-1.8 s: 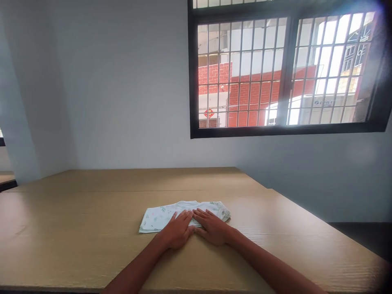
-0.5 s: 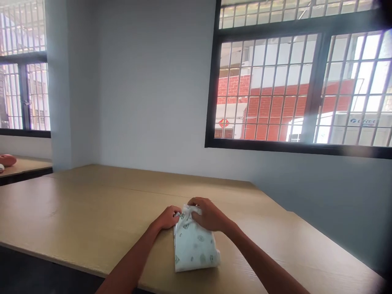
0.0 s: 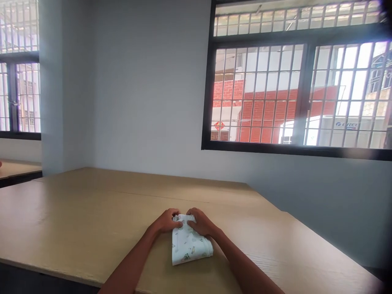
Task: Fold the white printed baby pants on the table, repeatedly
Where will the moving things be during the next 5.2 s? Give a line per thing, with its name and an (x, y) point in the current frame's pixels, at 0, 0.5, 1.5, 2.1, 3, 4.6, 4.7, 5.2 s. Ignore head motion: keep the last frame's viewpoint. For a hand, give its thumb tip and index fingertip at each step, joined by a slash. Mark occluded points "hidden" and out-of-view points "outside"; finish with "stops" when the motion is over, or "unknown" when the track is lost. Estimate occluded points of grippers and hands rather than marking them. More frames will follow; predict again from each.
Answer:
white printed baby pants: (190, 242) (190, 244) (187, 241) (211, 194) (199, 228) (192, 267) (190, 261) (200, 253)
left hand: (181, 223)/(181, 219) (180, 220)/(180, 217) (179, 217)/(183, 215) (221, 118)/(227, 109) (197, 187)/(197, 181) (195, 250)/(200, 237) (200, 247)/(206, 237) (194, 241)/(200, 233)
right hand: (191, 221)/(187, 217) (190, 220)/(186, 217) (188, 220)/(185, 208) (235, 120)/(220, 141) (199, 189)/(198, 188) (204, 286)/(197, 291) (204, 260)/(192, 255) (201, 236)/(198, 234)

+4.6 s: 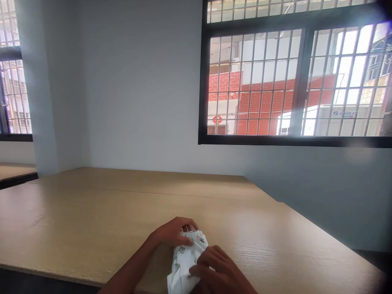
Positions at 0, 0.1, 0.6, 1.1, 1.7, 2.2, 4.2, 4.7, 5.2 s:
white printed baby pants: (186, 261) (185, 256) (195, 247) (201, 248) (198, 237) (198, 272) (201, 226) (196, 235) (199, 247)
left hand: (190, 244)/(196, 232) (195, 241)/(201, 232) (189, 236)/(195, 228) (194, 230)/(198, 224) (201, 251)/(194, 221) (186, 273)/(190, 244) (187, 206)/(188, 191) (203, 289)/(204, 261) (151, 225)/(150, 227)
right hand: (197, 280)/(191, 286) (197, 255)/(186, 250) (196, 231)/(193, 228) (201, 219)/(197, 223) (198, 278)/(191, 236) outside/(205, 273) (214, 201)/(210, 193) (221, 216)/(219, 211) (250, 249)/(249, 255)

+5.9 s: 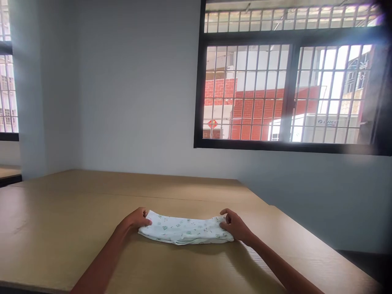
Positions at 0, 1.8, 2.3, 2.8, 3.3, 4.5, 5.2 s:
white printed baby pants: (186, 229) (205, 254) (205, 256) (205, 262) (202, 237) (198, 252) (198, 272)
right hand: (224, 223)/(222, 217) (210, 237)/(202, 229) unknown

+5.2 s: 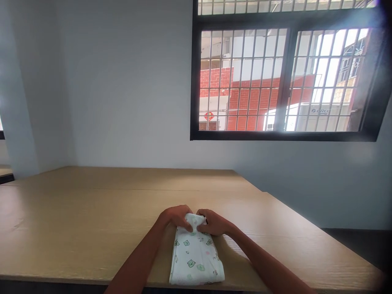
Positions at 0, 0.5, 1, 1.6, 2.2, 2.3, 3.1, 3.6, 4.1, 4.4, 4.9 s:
white printed baby pants: (196, 255) (197, 225) (188, 233) (190, 254) (185, 244) (181, 240) (180, 227) (189, 225) (188, 226) (188, 228) (184, 226)
left hand: (190, 232)/(190, 224) (197, 211)/(197, 208) (190, 246)/(198, 242) (178, 287)/(187, 277) (173, 242)/(176, 236) (169, 232)/(172, 226) (186, 250)/(187, 225) (183, 227)/(182, 209) (180, 233)/(185, 216) (181, 230)/(181, 219) (181, 207)/(181, 207)
right hand: (201, 229)/(199, 222) (206, 206)/(209, 211) (217, 280)/(211, 271) (194, 254)/(191, 245) (195, 236)/(191, 235) (188, 223)/(185, 223) (171, 252)/(168, 224) (194, 264)/(184, 225) (198, 227)/(193, 208) (191, 229)/(193, 222) (196, 212)/(200, 215)

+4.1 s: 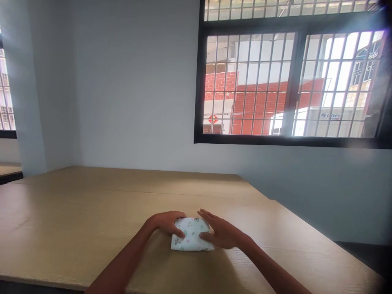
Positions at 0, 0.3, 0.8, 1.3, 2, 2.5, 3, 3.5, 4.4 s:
white printed baby pants: (192, 234) (191, 236) (187, 234) (183, 237) (190, 227) (197, 241) (194, 245) (186, 245) (196, 234)
left hand: (183, 241)/(189, 222) (184, 238)/(184, 226) (185, 214)/(184, 213) (181, 226)/(182, 228) (171, 210)/(171, 213) (158, 169)/(150, 153) (179, 219)/(186, 209) outside/(187, 265) (162, 207)/(160, 210)
right hand: (202, 236)/(197, 215) (194, 237)/(196, 230) (200, 219)/(205, 223) (187, 238)/(188, 244) (203, 209)/(205, 217) (250, 168)/(254, 155) (207, 211)/(200, 205) (211, 221)/(209, 215) (239, 232)/(236, 230)

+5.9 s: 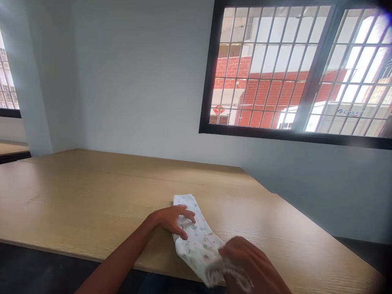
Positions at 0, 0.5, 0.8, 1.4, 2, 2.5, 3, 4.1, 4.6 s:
white printed baby pants: (197, 241) (192, 224) (193, 226) (197, 258) (197, 243) (193, 236) (197, 236) hidden (204, 221)
left hand: (186, 240)/(196, 225) (183, 208)/(184, 200) (184, 218)/(189, 215) (179, 291)/(188, 263) (183, 236)/(191, 225) (180, 249)/(177, 226) (194, 235)/(197, 220) unknown
right hand: (219, 257)/(209, 242) (194, 199)/(191, 199) (195, 202)/(191, 198) (215, 280)/(205, 275) (212, 231)/(207, 222) (204, 269)/(202, 232) (207, 227)/(205, 221) unknown

